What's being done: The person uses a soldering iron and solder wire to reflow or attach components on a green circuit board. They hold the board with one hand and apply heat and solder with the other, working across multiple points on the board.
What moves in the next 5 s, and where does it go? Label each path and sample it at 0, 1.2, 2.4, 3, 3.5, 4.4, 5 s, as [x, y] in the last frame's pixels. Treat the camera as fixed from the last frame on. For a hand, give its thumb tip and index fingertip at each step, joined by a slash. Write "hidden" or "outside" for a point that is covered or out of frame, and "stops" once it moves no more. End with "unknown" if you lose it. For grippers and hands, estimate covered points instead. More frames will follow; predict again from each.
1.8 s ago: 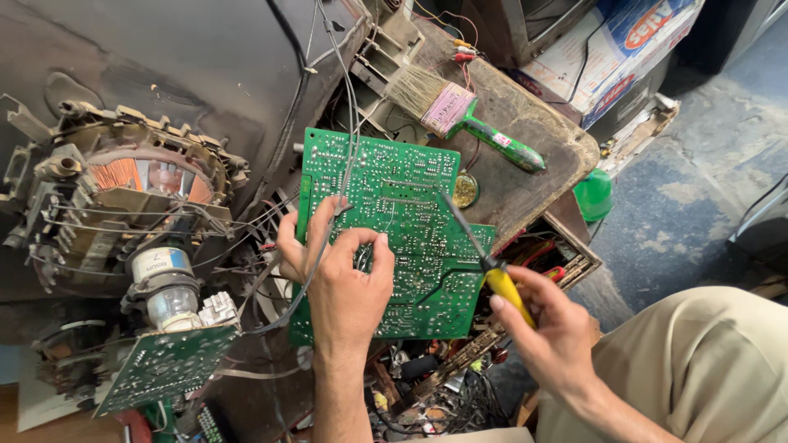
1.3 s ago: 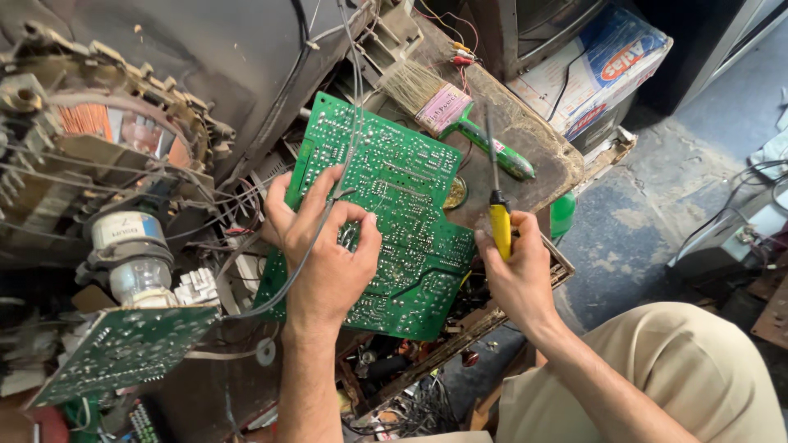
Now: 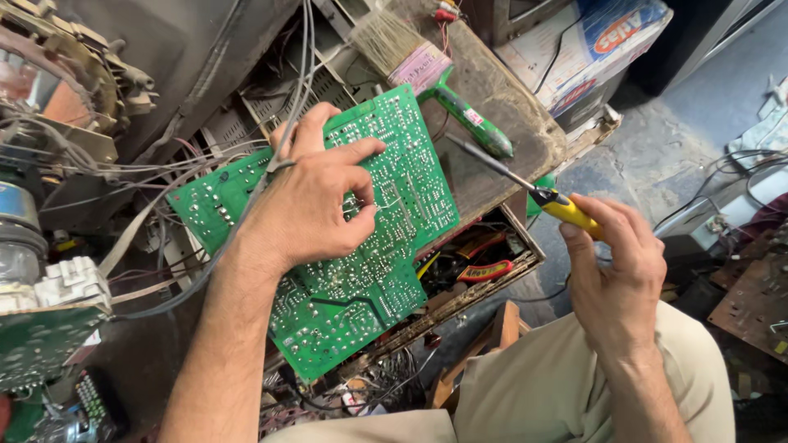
yellow-handled soldering iron: [547, 201] [506, 226] [510, 227] [508, 228] [505, 229] [518, 223] [506, 227]
right hand: [565, 222]/[579, 200] [522, 245]/[531, 223] [526, 244]/[537, 223] [525, 246]/[534, 224] [523, 247]/[532, 224] [534, 242]/[545, 220] [525, 246]/[532, 225]

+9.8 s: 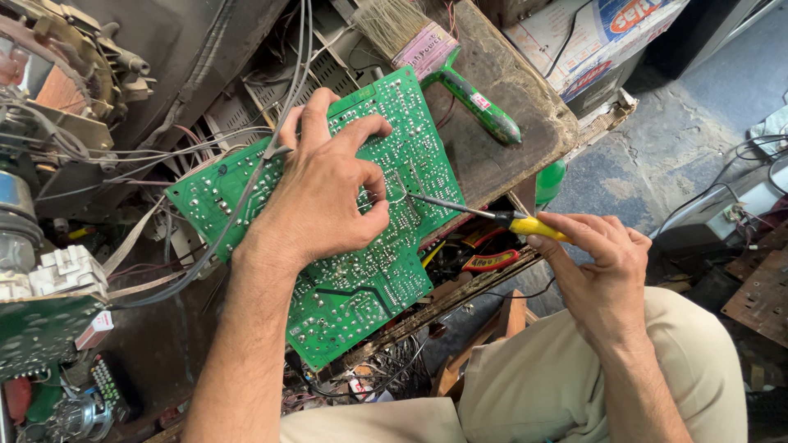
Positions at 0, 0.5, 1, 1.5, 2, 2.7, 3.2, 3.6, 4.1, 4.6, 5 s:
yellow-handled soldering iron: [512, 220] [516, 222] [512, 222] [529, 218] [520, 220] [513, 222] [511, 223] [519, 223] stops
right hand: [533, 239]/[541, 218] [535, 241]/[545, 218] [531, 240]/[539, 219] [545, 236]/[558, 212] [540, 239]/[548, 217] [532, 240]/[540, 219] [531, 241]/[540, 219] [538, 240]/[548, 220] [531, 242]/[540, 221] [533, 242]/[541, 221] [539, 241]/[547, 220]

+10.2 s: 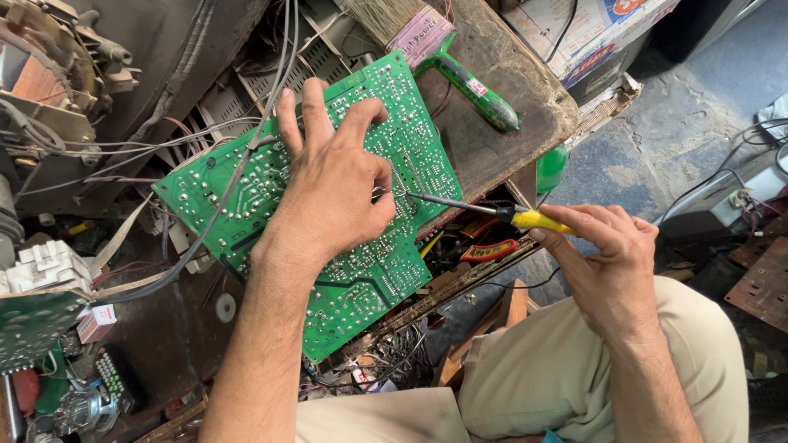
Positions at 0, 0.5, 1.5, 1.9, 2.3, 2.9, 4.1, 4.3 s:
yellow-handled soldering iron: [513, 215] [515, 215] [516, 216] [515, 216] [573, 161] [461, 105] [553, 209] [538, 224]
left hand: [382, 194]/[378, 201] [381, 196]/[376, 203] [384, 197]/[381, 200] [385, 195]/[382, 200] [400, 200]/[389, 200] [404, 205]/[388, 202] [382, 200]/[374, 203] [385, 201]/[378, 203]
right hand: [534, 234]/[544, 211] [538, 232]/[547, 209] [535, 235]/[545, 212] [535, 237]/[543, 213] [569, 203]/[566, 182] [422, 193]/[444, 167] [581, 238]/[595, 211] [556, 244]/[574, 222]

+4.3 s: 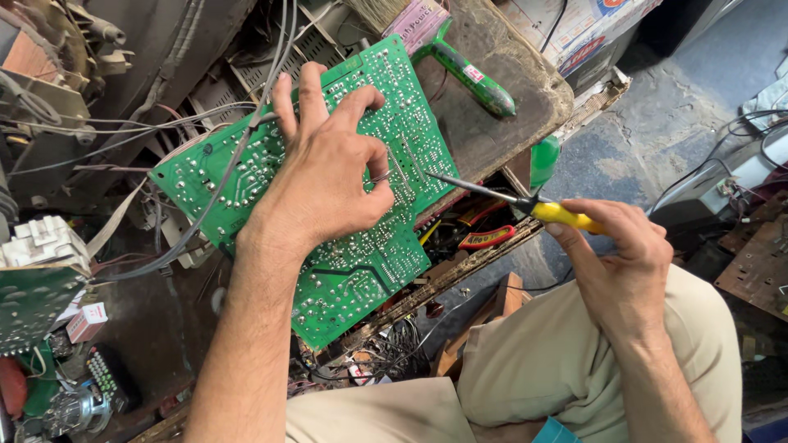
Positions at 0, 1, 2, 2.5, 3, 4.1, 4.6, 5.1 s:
yellow-handled soldering iron: [533, 207] [513, 208] [513, 210] [511, 208] [510, 208] [517, 206] [513, 210] [512, 211]
right hand: [551, 226]/[568, 204] [533, 229]/[543, 205] stops

